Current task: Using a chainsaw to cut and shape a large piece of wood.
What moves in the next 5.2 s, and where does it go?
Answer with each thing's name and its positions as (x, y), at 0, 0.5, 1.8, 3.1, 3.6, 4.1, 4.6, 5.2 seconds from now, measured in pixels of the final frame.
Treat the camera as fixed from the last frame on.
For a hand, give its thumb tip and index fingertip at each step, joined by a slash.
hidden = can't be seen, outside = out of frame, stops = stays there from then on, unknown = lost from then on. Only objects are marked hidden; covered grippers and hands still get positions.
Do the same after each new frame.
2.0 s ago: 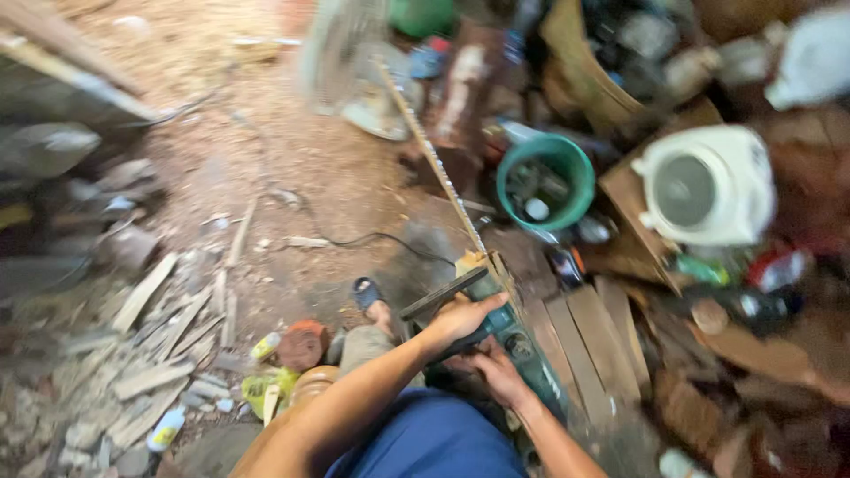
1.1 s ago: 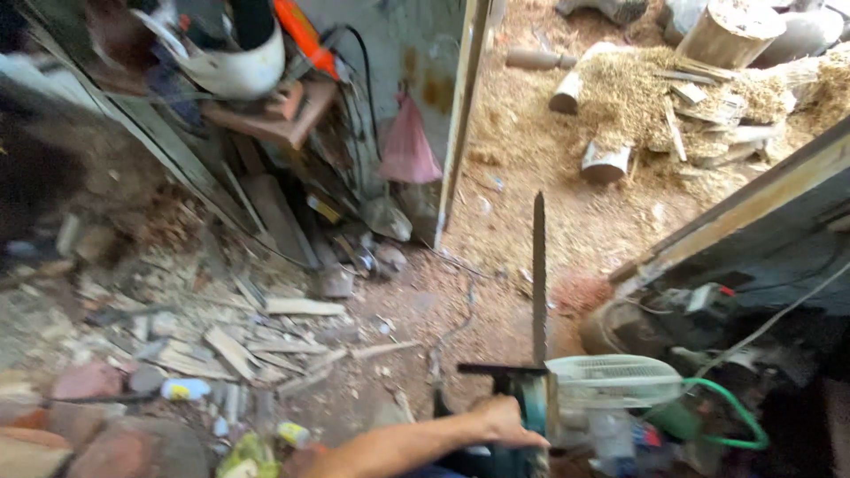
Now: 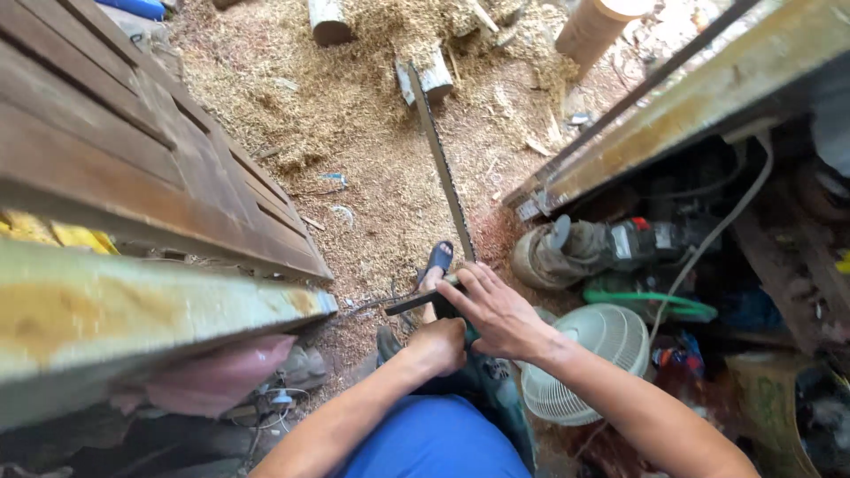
teal electric chainsaw: (461, 312) (432, 135) outside outside outside outside outside outside
left hand: (462, 356)/(456, 344) (432, 182)/(425, 173) outside outside outside outside outside outside
right hand: (480, 345)/(442, 277) (444, 172)/(432, 112) outside outside outside outside outside outside

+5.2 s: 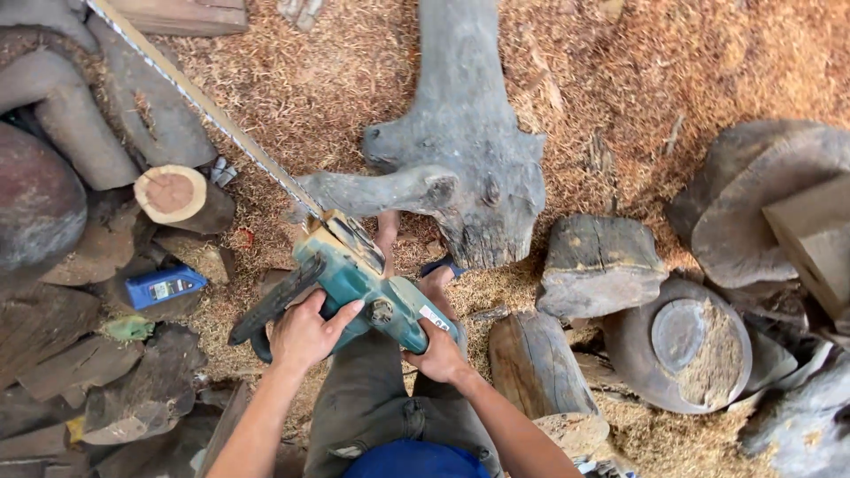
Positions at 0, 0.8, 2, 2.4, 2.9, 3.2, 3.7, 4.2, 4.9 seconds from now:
teal electric chainsaw: (345, 268) (365, 268) (453, 276) (427, 289) (362, 277) (362, 282) (362, 282) (365, 277) (368, 277)
left hand: (361, 304)/(331, 294) (378, 294)/(354, 288) (478, 303)/(450, 296) (435, 318)/(412, 307) (370, 313)/(354, 301) (370, 320)/(352, 305) (371, 320)/(353, 309) (374, 315)/(357, 301) (377, 314)/(361, 297)
right hand: (404, 357)/(413, 323) (415, 349)/(427, 327) (451, 344)/(457, 324) (468, 270)/(465, 254) (400, 235)/(402, 229) (398, 235)/(401, 230) (423, 207)/(439, 206) (432, 203)/(459, 180) (424, 187)/(460, 176)

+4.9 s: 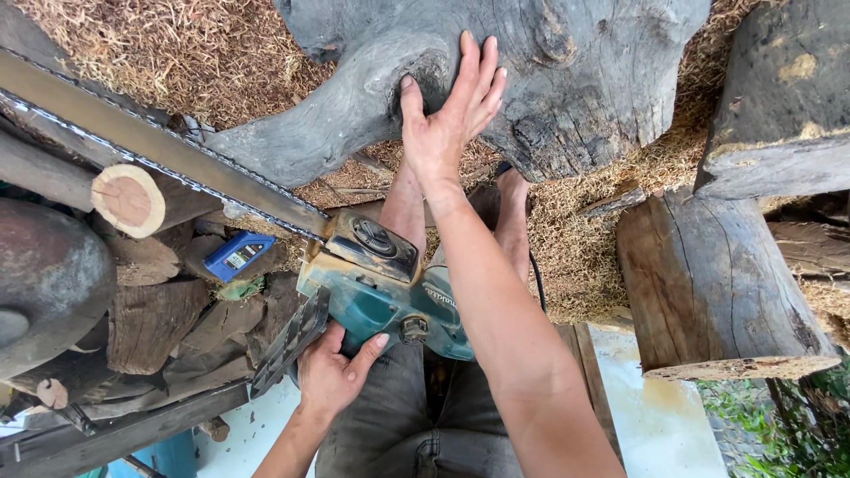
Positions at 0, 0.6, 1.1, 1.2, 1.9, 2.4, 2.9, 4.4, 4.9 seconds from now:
teal electric chainsaw: (361, 276) (367, 272) (415, 259) (436, 250) (469, 205) (478, 186) (455, 195) (455, 194) (455, 188)
left hand: (382, 336)/(359, 309) (386, 334)/(364, 306) (435, 307)/(411, 302) (458, 304)/(428, 284) (508, 263)/(466, 251) (530, 265)/(494, 236) (497, 252)/(455, 237) (494, 234)/(449, 238) (496, 232)/(452, 237)
right hand: (409, 88)/(468, 38) (453, 139)/(486, 71) (513, 346)/(513, 309) (503, 352)/(533, 287) (503, 279)/(512, 248) (503, 262)/(506, 231) (500, 265)/(504, 233) (510, 283)/(505, 243) (528, 279)/(521, 253)

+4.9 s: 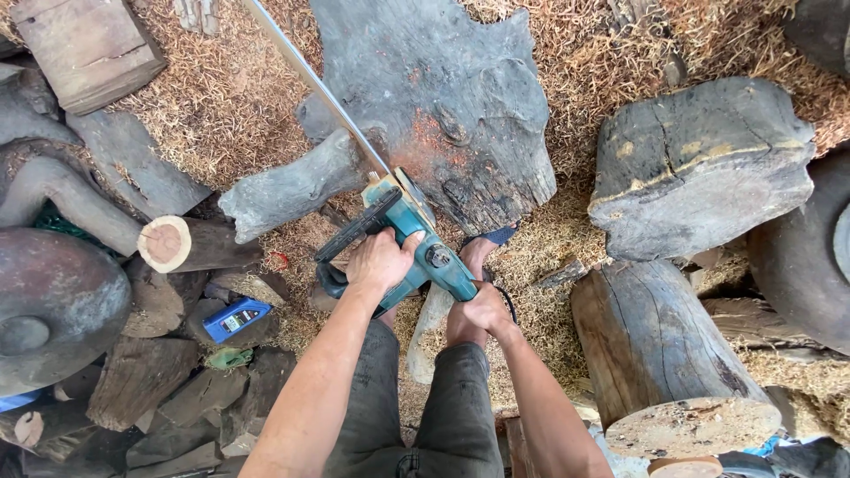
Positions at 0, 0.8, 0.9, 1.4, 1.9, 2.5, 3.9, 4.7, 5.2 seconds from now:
teal electric chainsaw: (402, 219) (402, 215) (399, 214) (406, 226) (404, 228) (404, 217) (390, 236) (401, 229) (388, 239)
left hand: (420, 233)/(395, 246) (417, 228)/(392, 240) (419, 229)/(394, 240) (438, 245)/(404, 253) (434, 238)/(402, 253) (428, 212)/(400, 234) (422, 244)/(387, 254) (427, 230)/(411, 253) (417, 247)/(382, 251)
right hand: (468, 305)/(466, 288) (468, 315)/(471, 306) (466, 313)/(470, 302) (450, 307)/(454, 289) (446, 304)/(450, 287) (470, 307)/(479, 290) (444, 310)/(444, 288) (464, 312)/(458, 291) (442, 313)/(440, 290)

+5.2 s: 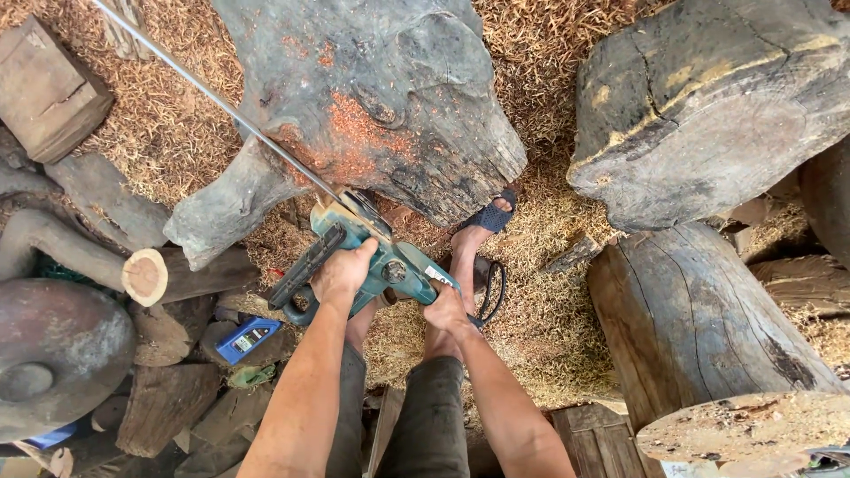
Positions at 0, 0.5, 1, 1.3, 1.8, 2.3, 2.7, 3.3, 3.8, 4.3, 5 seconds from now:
teal electric chainsaw: (353, 234) (346, 224) (342, 215) (336, 214) (351, 226) (359, 229) (351, 224) (359, 225) (357, 229) (349, 223) (362, 231)
left hand: (377, 240)/(345, 248) (366, 221)/(351, 253) (357, 210)/(349, 232) (351, 207)/(344, 231) (372, 233)/(341, 246) (378, 238)/(359, 260) (361, 221)/(350, 250) (374, 229)/(352, 250) (371, 231)/(349, 248) (363, 220)/(351, 252) (380, 236)/(356, 251)
right hand: (429, 308)/(426, 283) (433, 309)/(438, 289) (432, 316)/(438, 294) (417, 315)/(438, 301) (420, 312)/(426, 288) (415, 306)/(426, 280) (429, 316)/(441, 288) (426, 308)/(437, 283) (423, 314)/(437, 283) (428, 319)/(443, 299) (421, 307)/(431, 280)

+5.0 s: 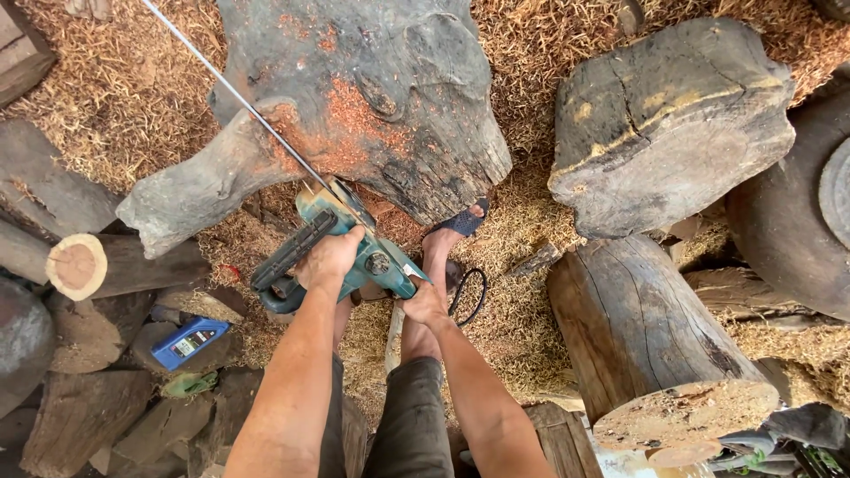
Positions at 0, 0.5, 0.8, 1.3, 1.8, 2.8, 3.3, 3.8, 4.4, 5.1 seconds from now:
teal electric chainsaw: (341, 223) (338, 213) (335, 208) (332, 202) (336, 214) (344, 217) (338, 214) (335, 212) (346, 218) (346, 216)
left hand: (365, 227)/(335, 243) (356, 214)/(342, 244) (350, 201)/(335, 225) (344, 191)/(335, 220) (349, 207)/(330, 247) (360, 220)/(343, 246) (354, 209)/(339, 243) (349, 206)/(334, 236) (358, 220)/(340, 244) (354, 213)/(342, 245)
right hand: (397, 303)/(406, 276) (415, 314)/(426, 290) (411, 310)/(432, 290) (422, 307)/(436, 302) (409, 312)/(423, 288) (400, 304)/(419, 277) (416, 313)/(429, 288) (418, 317)/(430, 320) (401, 304)/(416, 275) (422, 315)/(432, 309)

